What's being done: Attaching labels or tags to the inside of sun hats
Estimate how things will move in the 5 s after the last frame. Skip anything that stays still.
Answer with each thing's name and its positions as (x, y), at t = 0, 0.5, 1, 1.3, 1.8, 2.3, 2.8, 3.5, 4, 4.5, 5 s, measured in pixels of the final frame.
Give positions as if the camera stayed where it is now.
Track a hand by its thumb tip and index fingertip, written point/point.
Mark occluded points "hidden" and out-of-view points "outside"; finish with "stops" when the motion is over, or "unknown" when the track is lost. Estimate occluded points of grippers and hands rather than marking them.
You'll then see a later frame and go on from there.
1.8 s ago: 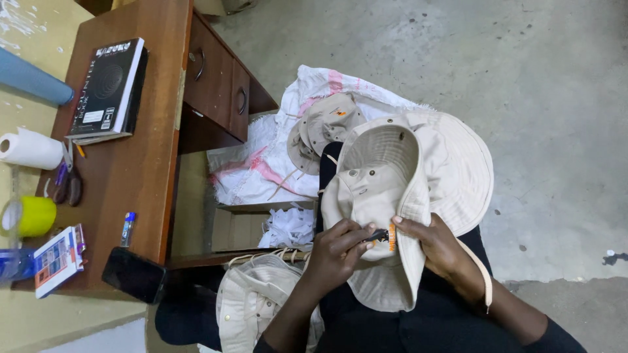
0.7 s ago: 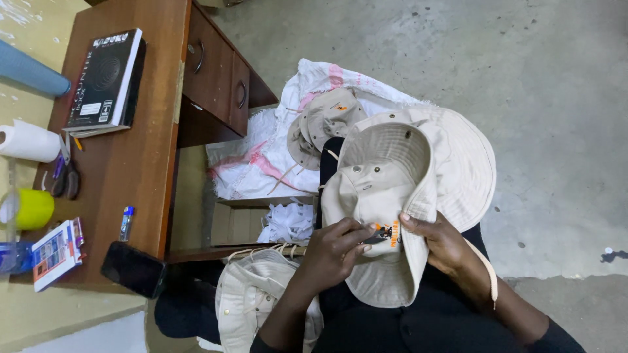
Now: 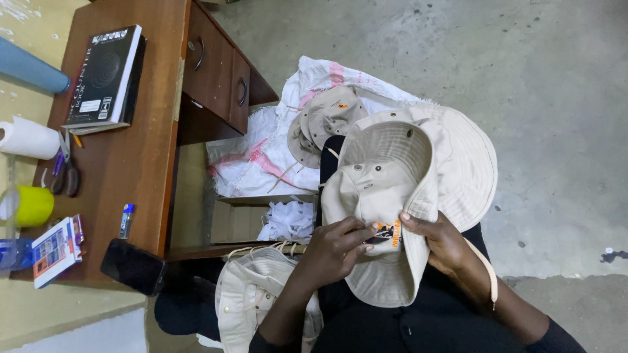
small red thread snips: (377, 236) (377, 236) (379, 236) (379, 234) (378, 233) (374, 231) (378, 230) (364, 236) (364, 236) (364, 236) (377, 238)
left hand: (365, 246)/(376, 231) (372, 242)/(375, 235) (368, 241)/(376, 232) (369, 241)/(375, 231) (376, 236)/(378, 230) (369, 237)/(374, 225) (371, 237)/(376, 225) (374, 242)/(368, 212) (317, 213)/(298, 189) (368, 237)/(362, 205) (377, 246)/(370, 222)
right hand: (400, 218)/(385, 207) (395, 210)/(387, 213) (402, 216)/(384, 208) (401, 215)/(383, 207) (394, 209)/(388, 217) (400, 217)/(384, 207) (401, 216)/(385, 205) (400, 220)/(385, 208) (404, 215)/(385, 208) (394, 231)/(392, 186) (400, 230)/(390, 219)

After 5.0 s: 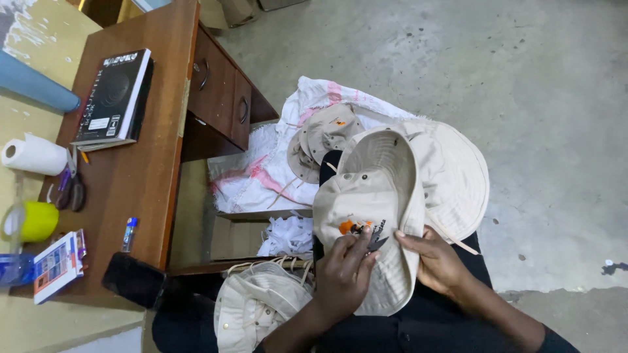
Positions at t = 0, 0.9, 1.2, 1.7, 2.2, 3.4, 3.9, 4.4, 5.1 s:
small red thread snips: (374, 244) (375, 243) (378, 249) (373, 238) (376, 234) (376, 232) (378, 232) (378, 234) (378, 240)
left hand: (375, 252)/(367, 229) (373, 247)/(372, 228) (387, 257)/(379, 232) (377, 244)/(375, 223) (380, 239)/(377, 220) (377, 235)/(376, 225) (376, 239)/(378, 222) (378, 241)/(376, 224) (382, 244)/(379, 226)
right hand: (397, 237)/(387, 227) (410, 226)/(399, 228) (398, 214)/(400, 219) (394, 215)/(384, 215) (395, 223)/(382, 222) (389, 211)/(385, 223) (398, 219)/(392, 224) stops

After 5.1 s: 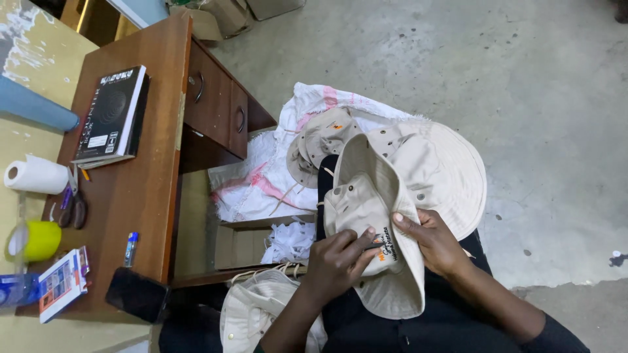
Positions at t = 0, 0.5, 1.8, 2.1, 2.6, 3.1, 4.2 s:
left hand: (379, 249)/(374, 231) (374, 246)/(375, 229) (374, 245)/(370, 230) (375, 243)/(375, 228) (387, 258)/(380, 239) (382, 255)/(380, 238) (381, 249)/(383, 242)
right hand: (395, 219)/(386, 225) (395, 217)/(386, 220) (394, 219)/(386, 220) (392, 221)/(386, 223) (389, 232)/(386, 215) (395, 221)/(387, 212) (395, 217)/(391, 213)

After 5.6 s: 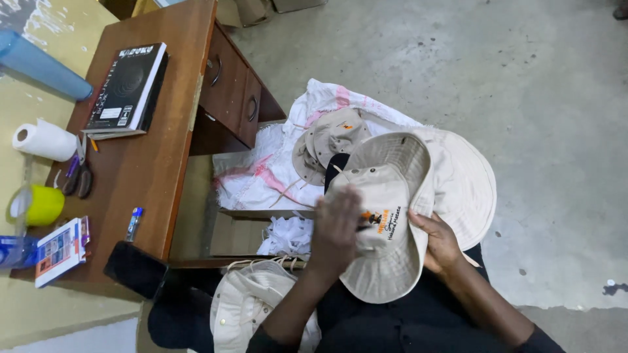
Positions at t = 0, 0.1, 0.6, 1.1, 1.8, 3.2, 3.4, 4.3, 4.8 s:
beige sun hat with orange logo: (381, 216) (383, 216) (381, 205) (443, 155) (408, 192) (400, 193) (404, 194) (401, 196) (394, 195)
small red thread snips: hidden hidden hidden (248, 203) (161, 199) (157, 210) stops
wide white backing piece: hidden hidden hidden hidden (398, 233) (401, 230) (399, 235) (411, 229) (408, 238)
left hand: (351, 224)/(362, 194) (318, 214)/(316, 185) (381, 260)/(395, 234) (253, 204)/(243, 194) (159, 200)/(151, 197) (398, 234)/(392, 210) (399, 228)/(399, 216) (402, 224)/(407, 217) (395, 236)/(400, 233)
right hand: (408, 212)/(400, 203) (411, 213)/(402, 203) (415, 217)/(398, 201) (464, 246)/(479, 225) (386, 283)/(382, 251) (413, 239)/(413, 234) (415, 242)/(404, 224) (406, 241)/(415, 247) (406, 234)/(406, 208)

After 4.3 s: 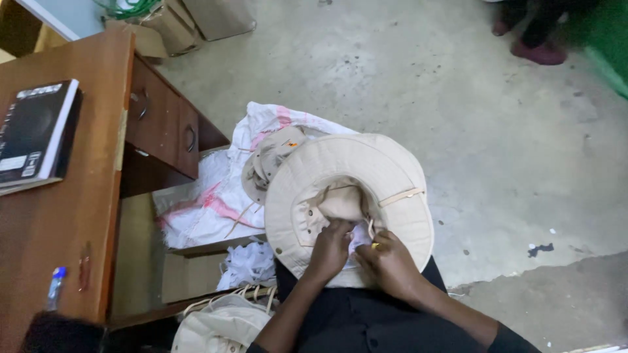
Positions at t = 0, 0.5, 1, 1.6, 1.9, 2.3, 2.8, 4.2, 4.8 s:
wide white backing piece: (359, 240) (357, 250) (359, 255) (358, 259) (349, 254) (355, 247) (344, 256) (348, 252) (349, 258)
left hand: (351, 236)/(355, 228) (345, 251)/(348, 246) (355, 246)/(349, 242) (349, 241)/(348, 243) (336, 230)/(336, 235) (209, 242)/(213, 250) (339, 238)/(340, 230) (324, 232)/(324, 235) (344, 253)/(334, 245)
right hand: (356, 253)/(365, 257) (355, 245)/(350, 222) (359, 241)/(357, 235) (355, 240)/(351, 239) (354, 233)/(352, 230) (376, 234)/(373, 234) (363, 244)/(355, 250) (368, 241)/(364, 239) (362, 244)/(350, 247)

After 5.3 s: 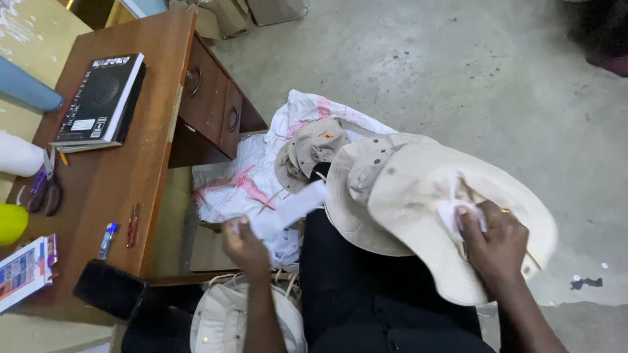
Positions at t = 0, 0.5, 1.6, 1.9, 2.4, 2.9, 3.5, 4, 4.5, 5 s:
beige sun hat with orange logo: (461, 221) (424, 220) (398, 217) (397, 214) (399, 224) (400, 224) (401, 227) (400, 225) (397, 225) (394, 223)
narrow white backing strip: (289, 210) (352, 284) hidden hidden (327, 267) (323, 270) (330, 256) (314, 222) (314, 237) hidden
wide white backing piece: (455, 216) (379, 238) (385, 240) (386, 236) (397, 240) (392, 243) (401, 252) (391, 237) (343, 228) (331, 275)
left hand: (242, 217)/(246, 221) (369, 234)/(366, 204) (358, 236)/(362, 229) (373, 230)/(364, 228) (420, 266)/(397, 256) (382, 235)/(387, 230) (395, 237)/(401, 242) (359, 232)/(368, 229) (293, 200)/(299, 195) (301, 239)/(314, 227)
right hand: (467, 210)/(473, 209) (389, 233)/(394, 221) (397, 215)/(394, 206) (399, 206)/(396, 209) (390, 216)/(420, 219) (390, 214)/(405, 224) (389, 215)/(409, 223) (406, 205)/(413, 214) (388, 222)/(399, 234) (399, 207)/(401, 220)

